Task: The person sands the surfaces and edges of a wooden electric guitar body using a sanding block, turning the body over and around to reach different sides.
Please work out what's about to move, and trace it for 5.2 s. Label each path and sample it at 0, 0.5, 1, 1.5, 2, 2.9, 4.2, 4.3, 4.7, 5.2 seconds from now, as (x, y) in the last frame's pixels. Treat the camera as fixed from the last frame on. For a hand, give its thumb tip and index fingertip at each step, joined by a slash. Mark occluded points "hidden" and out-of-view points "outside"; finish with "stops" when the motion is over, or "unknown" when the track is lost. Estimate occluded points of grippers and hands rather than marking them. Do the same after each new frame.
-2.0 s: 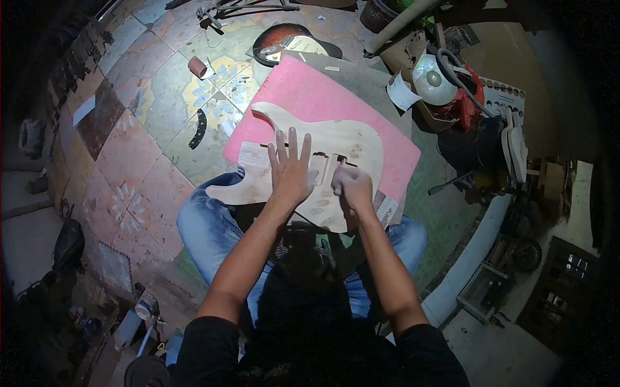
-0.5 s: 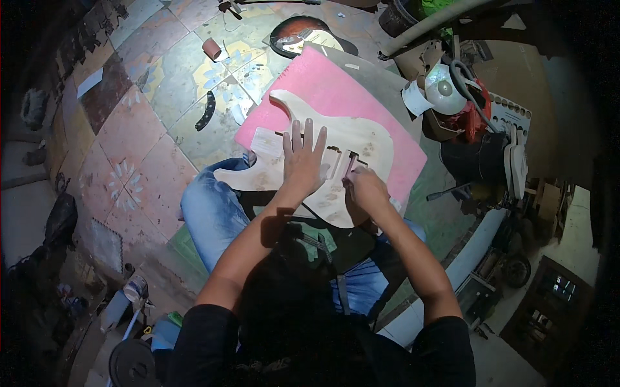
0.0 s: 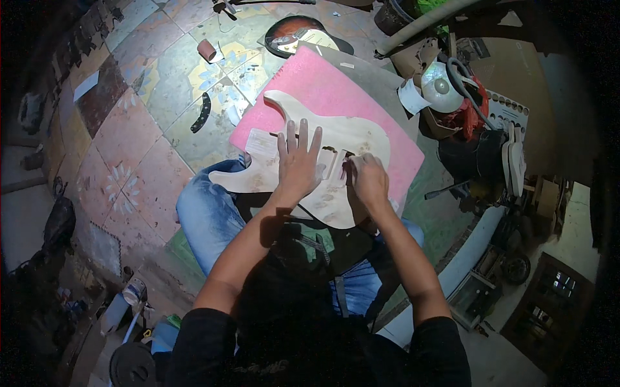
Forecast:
small folded sandpaper: (348, 164) (342, 175) (342, 156) (345, 157) (331, 186) (342, 168) (326, 229) (329, 226) (328, 229) (324, 231)
right hand: (351, 170)/(352, 164) (348, 175)/(346, 171) (349, 161)/(346, 153) (347, 164)/(344, 158) (340, 185)/(337, 181) (345, 174)/(340, 171) (328, 229)/(325, 226) (329, 227)/(326, 223) (329, 228)/(326, 228) (320, 235)/(322, 234)

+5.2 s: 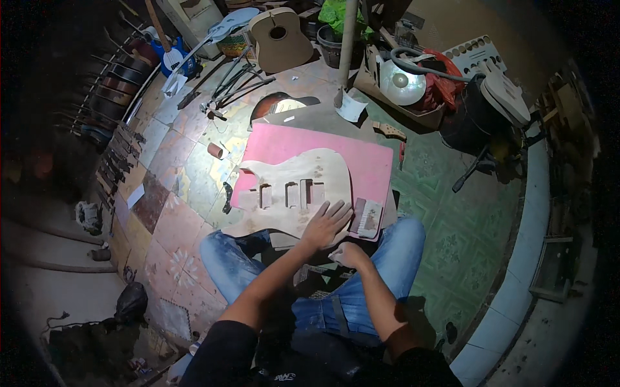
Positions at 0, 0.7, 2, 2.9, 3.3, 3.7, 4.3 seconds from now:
pale wooden guitar body: (294, 193) (294, 193) (303, 192) (302, 236) (370, 178) (534, 104) hidden
small folded sandpaper: (334, 255) hidden (375, 200) (359, 195) hidden hidden hidden
left hand: (346, 231)/(347, 207) (343, 174)/(331, 152) (241, 239)/(230, 227) (216, 302)/(194, 289) (229, 242)/(227, 211) (375, 15)/(389, 34) (518, 59)/(513, 75)
right hand: (331, 259)/(335, 259) (330, 257)/(331, 256) (377, 199)/(377, 194) (333, 215)/(326, 219) (396, 204)/(372, 205) (525, 185)/(510, 183) unknown

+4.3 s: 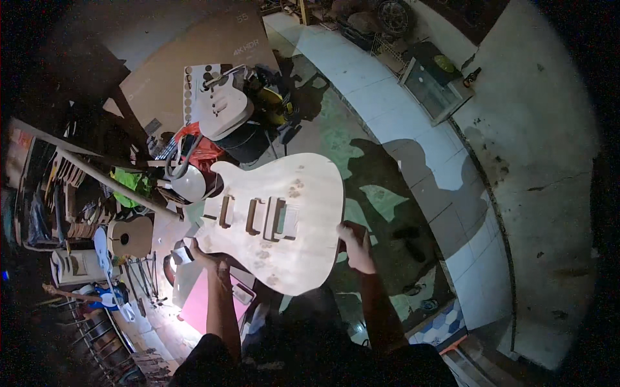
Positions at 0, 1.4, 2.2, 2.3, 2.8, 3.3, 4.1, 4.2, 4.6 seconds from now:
pale wooden guitar body: (271, 219) (247, 202) (321, 142) (337, 144) (361, 164) (290, 160) (250, 169) (247, 169) (243, 168)
pinkish wooden guitar body: (223, 109) (223, 109) (243, 150) (252, 152) (264, 143) (246, 145) (239, 122) stops
left hand: (191, 238)/(202, 227) (253, 251)/(256, 240) (244, 187)/(256, 184) (246, 189)/(256, 186) (256, 178)/(253, 176) (244, 179)/(250, 173) (237, 204)/(245, 190) (235, 206)/(243, 191) (233, 214)/(240, 203)
right hand: (335, 232)/(334, 226) (303, 210)/(297, 200) (356, 149)/(347, 149) (371, 155)/(362, 154) (386, 184)/(381, 179) (320, 168)/(319, 163) (277, 168)/(277, 162) (269, 165)/(271, 162) (263, 162)/(273, 156)

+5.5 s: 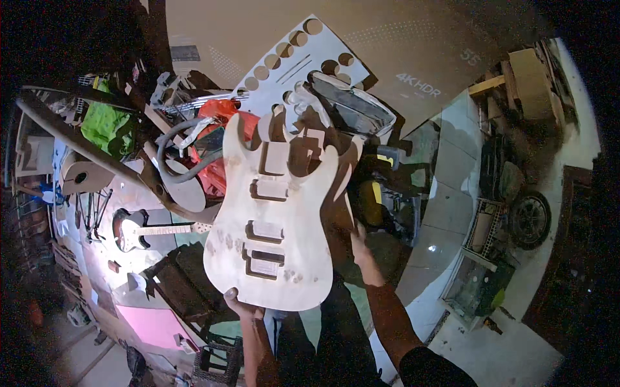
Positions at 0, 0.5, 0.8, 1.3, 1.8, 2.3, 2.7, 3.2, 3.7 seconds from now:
pale wooden guitar body: (268, 227) (226, 227) (222, 228) (252, 225) (266, 213) (266, 211) (286, 159) stops
pinkish wooden guitar body: (308, 155) (283, 192) (275, 195) (309, 193) (313, 173) (310, 172) (305, 166) hidden hidden
wooden guitar body with filler spots: hidden (340, 210) (345, 218) (385, 259) (408, 271) (404, 270) (404, 276) (356, 292) (251, 386)
left hand: (231, 292)/(236, 264) (220, 299)/(220, 274) (219, 303)/(218, 278) (240, 300)/(239, 276) (264, 282)/(267, 267) (244, 276)/(253, 259) (245, 291)/(248, 290) (290, 311)/(306, 293) outside
right hand: (343, 228)/(353, 221) (366, 234)/(364, 222) (384, 246)/(382, 233) (419, 294)/(426, 283) (436, 310)/(444, 297) (432, 306)/(435, 297) (436, 308)/(442, 296) (445, 336)/(437, 319) outside

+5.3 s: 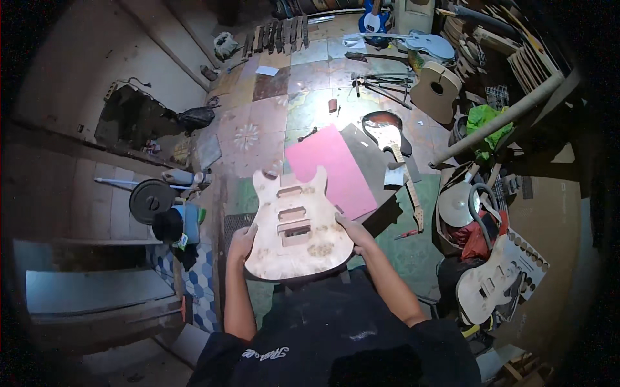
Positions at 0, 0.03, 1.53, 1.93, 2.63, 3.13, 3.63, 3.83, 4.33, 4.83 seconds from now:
wooden guitar body with filler spots: (295, 224) (294, 218) (333, 177) (337, 177) stops
white sanding block: (336, 222) (336, 222) (336, 222) (336, 222) (345, 230) (308, 219) (288, 214) (289, 216) (295, 216) (313, 218)
maroon sandpaper sheet: hidden hidden (330, 225) (334, 210) (297, 203) (304, 206) (300, 206) (299, 206) (304, 208) (324, 215)
left hand: (258, 229)/(261, 236) (259, 220)/(261, 227) (316, 182)/(310, 166) (317, 185)/(316, 172) (295, 199)/(301, 198) (297, 201)/(306, 200) (296, 200)/(302, 196) (295, 202)/(302, 198) (299, 205)/(309, 199) (330, 134)/(326, 132)
right hand: (335, 217)/(327, 224) (335, 212)/(327, 218) (339, 224)/(350, 231) (333, 218)/(336, 219) (342, 224)/(350, 230) (307, 216)/(317, 214) (293, 208)/(300, 205) (305, 210)/(300, 205) (311, 213)/(305, 204) (327, 217)/(328, 213)

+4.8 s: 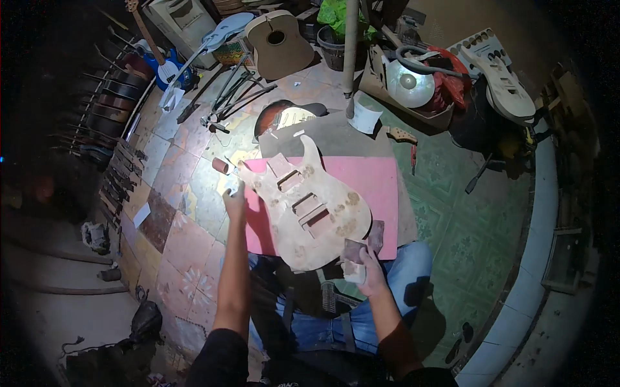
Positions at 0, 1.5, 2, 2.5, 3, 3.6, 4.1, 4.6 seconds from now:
wooden guitar body with filler spots: (309, 207) (295, 248) (303, 257) (293, 293) (288, 279) (288, 273) (296, 265) (283, 264)
white sanding block: (355, 271) (375, 267) (389, 221) (371, 226) (356, 213) (315, 235) (362, 195) (342, 198)
maroon sandpaper sheet: (355, 252) (374, 251) (385, 223) (380, 225) (369, 211) hidden hidden hidden
left hand: (243, 182)/(236, 187) (229, 272)/(232, 255) (292, 289)/(265, 276) (248, 300)/(234, 290) (295, 299)/(268, 274) (294, 289)/(270, 276) (289, 284)/(263, 264) (279, 279)/(255, 259)
right hand: (361, 250)/(353, 245) (373, 258)/(380, 240) (375, 219)/(394, 198) (359, 232)/(380, 215) (355, 218)/(369, 195) (328, 239)/(338, 215) (342, 219)/(350, 201) (343, 214)/(352, 192)

